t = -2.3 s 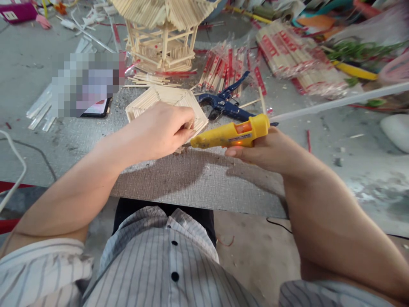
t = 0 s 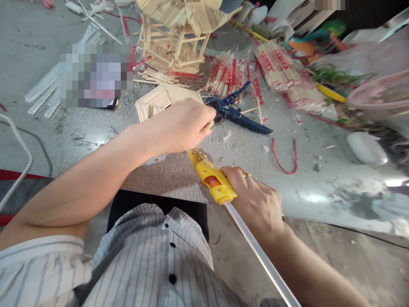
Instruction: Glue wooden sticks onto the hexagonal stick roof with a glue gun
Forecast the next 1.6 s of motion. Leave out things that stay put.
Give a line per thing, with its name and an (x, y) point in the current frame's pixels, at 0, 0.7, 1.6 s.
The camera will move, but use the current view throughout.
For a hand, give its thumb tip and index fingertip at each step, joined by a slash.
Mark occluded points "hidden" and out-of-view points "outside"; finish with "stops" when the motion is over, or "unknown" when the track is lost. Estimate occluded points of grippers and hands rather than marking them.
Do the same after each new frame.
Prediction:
yellow hot glue gun: (212, 179) (241, 113) (233, 107)
right hand: (223, 178)/(221, 178) (239, 106)/(234, 137) (225, 104)/(231, 132)

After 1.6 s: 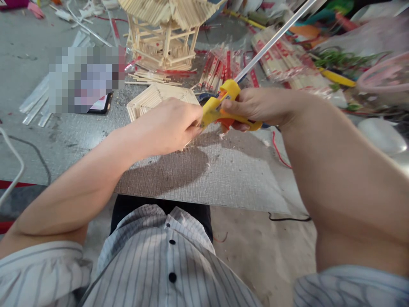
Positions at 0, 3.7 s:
yellow hot glue gun: (224, 104) (297, 113)
left hand: (196, 128)/(191, 135) (188, 124)/(180, 131)
right hand: (214, 101)/(225, 129) (322, 96)/(321, 102)

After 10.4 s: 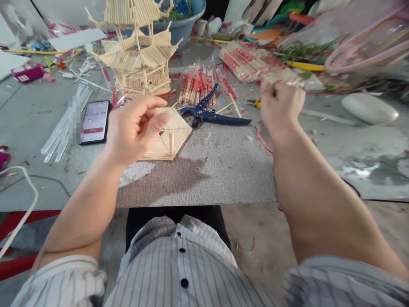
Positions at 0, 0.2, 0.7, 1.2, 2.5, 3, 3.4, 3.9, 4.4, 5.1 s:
hexagonal stick roof: (165, 135) (165, 135) (155, 134) (156, 134) (160, 142) (157, 142) (153, 142) (152, 146) (155, 144) (153, 142)
left hand: (169, 118)/(168, 111) (107, 83)/(125, 87) (122, 139)/(126, 136) (127, 151)/(137, 142) (123, 146)/(136, 141) (122, 129)/(129, 127) (97, 111)/(121, 117) (72, 107)/(114, 113) (57, 107)/(91, 109) (98, 112)/(117, 117)

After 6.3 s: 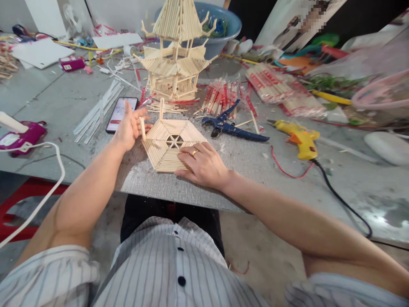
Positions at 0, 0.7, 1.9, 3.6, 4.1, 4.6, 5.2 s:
yellow hot glue gun: (300, 136) (300, 136) (300, 136) (289, 122) (302, 125) (274, 95) (236, 119)
pair of wooden sticks: hidden hidden hidden (192, 118) (183, 112) (174, 105) (175, 103)
left hand: (123, 100)/(150, 110) (115, 98)/(140, 108) (117, 96)/(133, 107) (185, 125)/(183, 134) unknown
right hand: (174, 173)/(180, 158) (184, 119)/(180, 119) (175, 110)/(171, 108) (293, 120)/(288, 121) (293, 138)/(299, 134) (268, 110)/(263, 111) (220, 136)/(219, 127)

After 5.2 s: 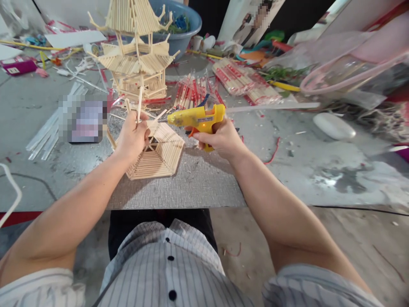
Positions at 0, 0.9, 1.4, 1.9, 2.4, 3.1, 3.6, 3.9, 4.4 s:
yellow hot glue gun: (201, 118) (197, 121) (195, 123) (199, 120) (199, 120) (197, 122) stops
right hand: (190, 136)/(189, 126) (186, 135)/(190, 135) (184, 137)/(187, 134) (187, 136)/(188, 132) (188, 133)/(191, 129) (184, 134)/(189, 129) stops

